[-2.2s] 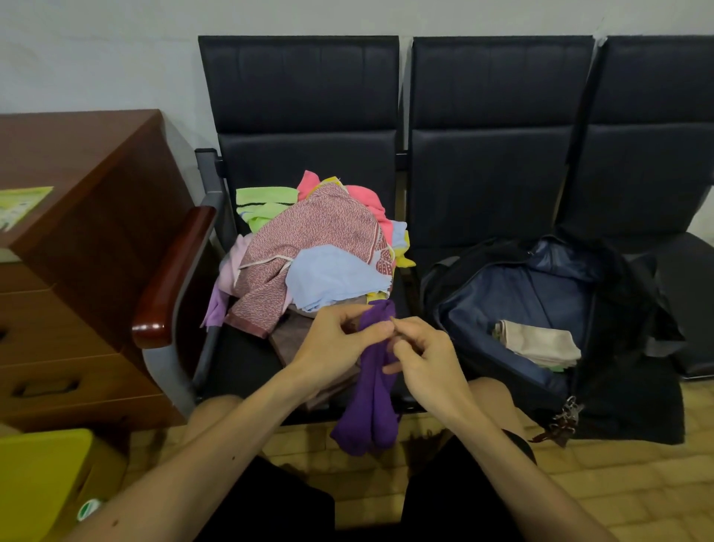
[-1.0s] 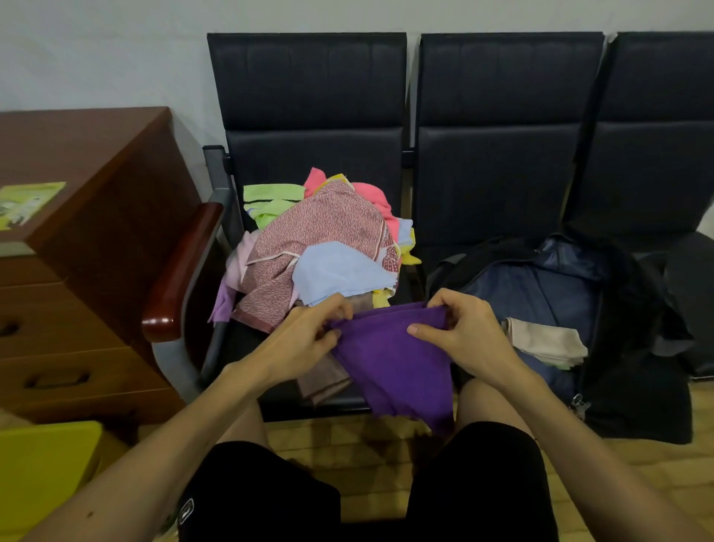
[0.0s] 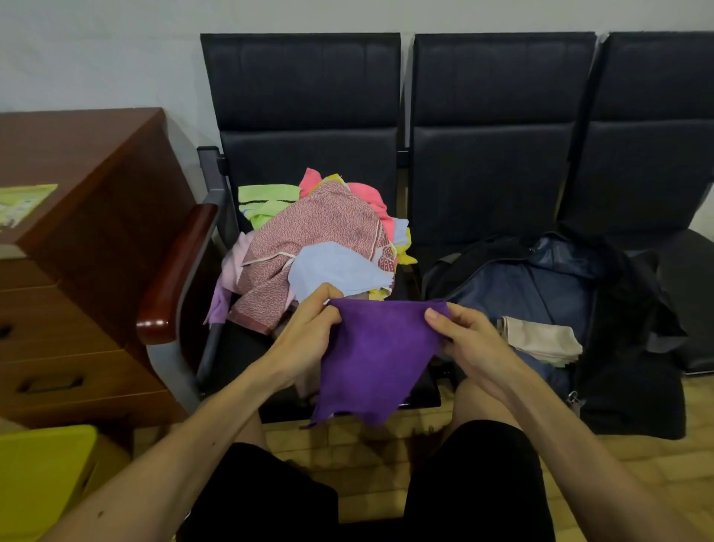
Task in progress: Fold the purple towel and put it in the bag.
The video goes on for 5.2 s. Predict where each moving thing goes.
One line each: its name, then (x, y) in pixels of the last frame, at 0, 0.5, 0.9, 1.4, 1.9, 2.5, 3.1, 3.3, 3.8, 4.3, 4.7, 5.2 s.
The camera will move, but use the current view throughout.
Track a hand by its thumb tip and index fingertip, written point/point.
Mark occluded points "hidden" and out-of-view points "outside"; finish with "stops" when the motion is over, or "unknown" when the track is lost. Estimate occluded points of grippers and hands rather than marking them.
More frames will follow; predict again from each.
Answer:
purple towel: (377, 355) (348, 365) (384, 371) (378, 372) (364, 364) (364, 306) (366, 311) (364, 309) (374, 329) (392, 359) (428, 372) (506, 354)
left hand: (335, 316)/(339, 313) (300, 303)/(313, 285) (305, 307)/(355, 322) (360, 347)/(374, 348) (330, 306)/(337, 318) (325, 272)/(329, 265) (334, 267)/(338, 267) (339, 260)/(345, 266) (372, 289)/(357, 247) (361, 322)/(343, 313) (394, 362)/(376, 303) (434, 332)/(458, 329)
right hand: (418, 312)/(410, 313) (384, 356)/(363, 340) (408, 305)/(385, 306) (413, 310)/(384, 322) (394, 339)/(412, 313) (401, 276)/(407, 264) (412, 284)/(422, 279) (415, 286)/(422, 285) (409, 318)/(386, 308) (419, 320)/(411, 317) (443, 358)/(437, 340) (530, 336)/(525, 338)

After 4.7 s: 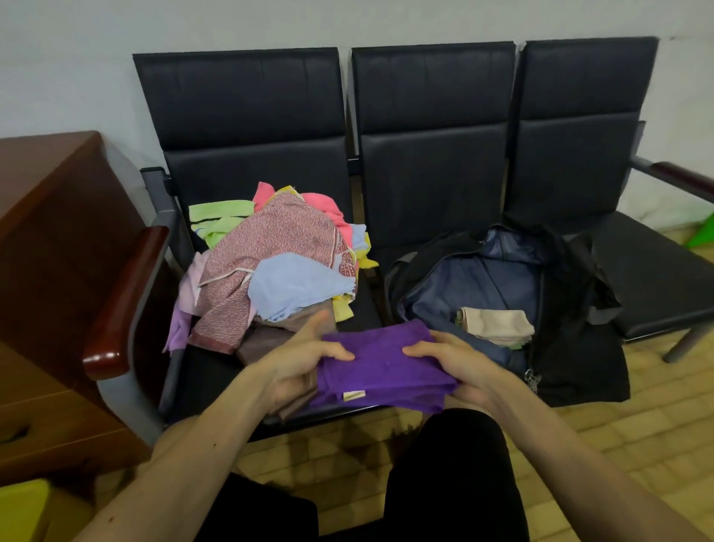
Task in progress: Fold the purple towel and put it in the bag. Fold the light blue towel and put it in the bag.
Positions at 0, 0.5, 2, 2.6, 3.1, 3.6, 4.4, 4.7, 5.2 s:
purple towel: (383, 367) (435, 341) (499, 343) (547, 334) (545, 357) (545, 344) (558, 336) stops
light blue towel: (295, 285) (295, 285) (295, 285) (295, 285) (295, 285) (295, 285) (295, 285) (295, 285) (306, 295)
left hand: (354, 362)/(334, 307) (389, 328)/(409, 322) (510, 326)/(506, 324) (571, 310)/(566, 310) (565, 328)/(557, 326) (540, 311)/(537, 302) (286, 310)/(283, 313) (273, 344)/(268, 326) (282, 338)/(276, 329)
right hand: (399, 352)/(394, 336) (477, 320)/(471, 323) (565, 320)/(593, 336) (569, 307)/(572, 312) (570, 332)/(567, 310) (560, 313)/(565, 300) (318, 312)/(316, 310) (287, 315)/(286, 306) (291, 313)/(286, 305)

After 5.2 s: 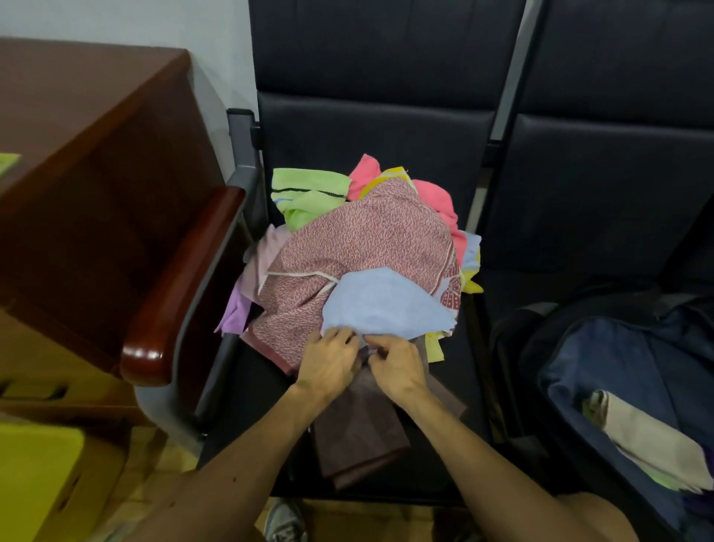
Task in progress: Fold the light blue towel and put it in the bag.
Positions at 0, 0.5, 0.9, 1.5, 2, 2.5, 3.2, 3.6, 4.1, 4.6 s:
light blue towel: (383, 305) (387, 320) (415, 303) (462, 314) (465, 306) (475, 323) (448, 405) (443, 390) (416, 400) (423, 377)
left hand: (353, 372)/(349, 360) (409, 276)/(408, 284) (533, 245)/(528, 240) outside outside/(635, 396) (441, 463)/(462, 373) (566, 405)/(569, 400) (624, 438)/(577, 421) (648, 489)/(696, 530) (546, 378)/(556, 382)
right hand: (374, 351)/(369, 336) (408, 300)/(419, 285) (555, 263)/(550, 274) outside outside outside (648, 394)/(620, 414) (626, 386)/(588, 419) outside/(512, 469) (554, 461)/(560, 438)

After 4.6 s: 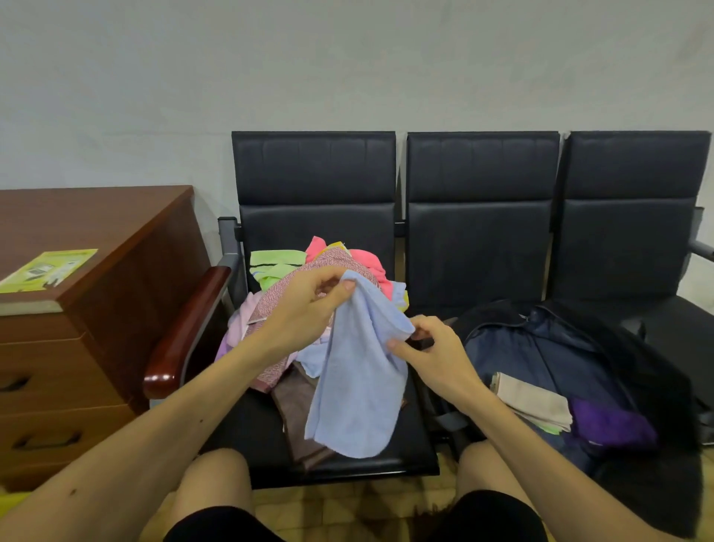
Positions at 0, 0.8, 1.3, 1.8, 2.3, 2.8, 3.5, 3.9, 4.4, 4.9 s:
light blue towel: (360, 369) (314, 386) (359, 417) (370, 429) (382, 239) (373, 294) (372, 316) (355, 376) (418, 398) (478, 448)
left hand: (350, 280)/(361, 287) (332, 284)/(333, 300) (322, 340)/(345, 356) (344, 396)/(332, 360) (329, 277)/(294, 194) (328, 264)/(334, 249) (311, 277)/(342, 288) (354, 327)/(350, 307) (407, 400)/(419, 395) (454, 439)/(462, 425)
right hand: (387, 340)/(392, 334) (349, 389)/(355, 345) (359, 377)/(347, 369) (370, 385)/(368, 385) (405, 267)/(411, 276) (417, 250)/(405, 246) (416, 268)/(406, 260) (367, 363)/(362, 335) (430, 360)/(427, 358) (506, 452)/(493, 412)

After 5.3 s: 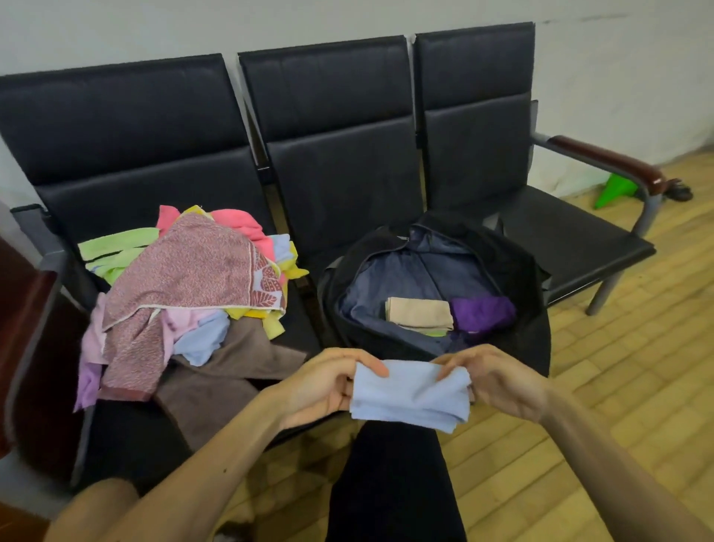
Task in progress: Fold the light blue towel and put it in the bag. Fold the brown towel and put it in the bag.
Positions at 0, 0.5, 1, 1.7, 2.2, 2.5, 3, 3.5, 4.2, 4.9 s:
light blue towel: (409, 393) (467, 346) (486, 310) stops
brown towel: (206, 405) (206, 405) (206, 405) (206, 405) (206, 405) (214, 399) (209, 414) (169, 292) (229, 331) (230, 410)
left hand: (365, 371)/(389, 380) (449, 349)/(454, 340) (472, 306)/(475, 299) (399, 279)/(402, 273) (232, 424)/(231, 420) (225, 436)/(219, 429) (182, 383)/(187, 385) (57, 184)/(69, 186) (39, 289)/(58, 282) (152, 402)/(157, 398)
right hand: (450, 371)/(440, 384) (485, 346)/(481, 334) (501, 305)/(496, 300) (425, 289)/(423, 273) (265, 411)/(267, 395) (239, 423)/(236, 413) (203, 384)/(204, 378) (125, 228)/(117, 230) (262, 242)/(271, 247) (251, 356)/(253, 375)

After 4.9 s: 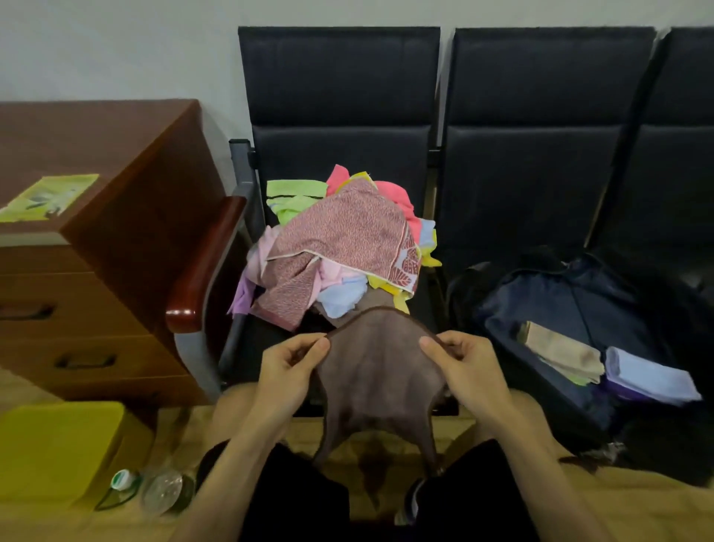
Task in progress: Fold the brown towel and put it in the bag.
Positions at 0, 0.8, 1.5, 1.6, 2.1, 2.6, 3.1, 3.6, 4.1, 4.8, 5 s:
brown towel: (377, 374) (386, 388) (382, 334) (382, 323) (391, 320) (381, 360) (391, 380) (410, 270) (405, 274) (392, 280) (400, 299)
left hand: (325, 342)/(332, 341) (384, 361)/(389, 351) (371, 287)/(384, 277) (372, 279)/(386, 268) (329, 253)/(355, 236) (363, 298)/(373, 298) (373, 348)/(374, 337) (347, 217)/(365, 219) (344, 221)/(364, 228) (317, 212)/(362, 217) (376, 296)/(383, 283)
right hand: (422, 337)/(419, 356) (394, 340)/(377, 361) (425, 320)/(444, 310) (423, 324)/(436, 279) (433, 231)/(414, 233) (406, 325)/(394, 320) (407, 334)/(397, 334) (455, 216)/(443, 197) (463, 221)/(451, 210) (425, 266)/(417, 247) (426, 272)/(418, 259)

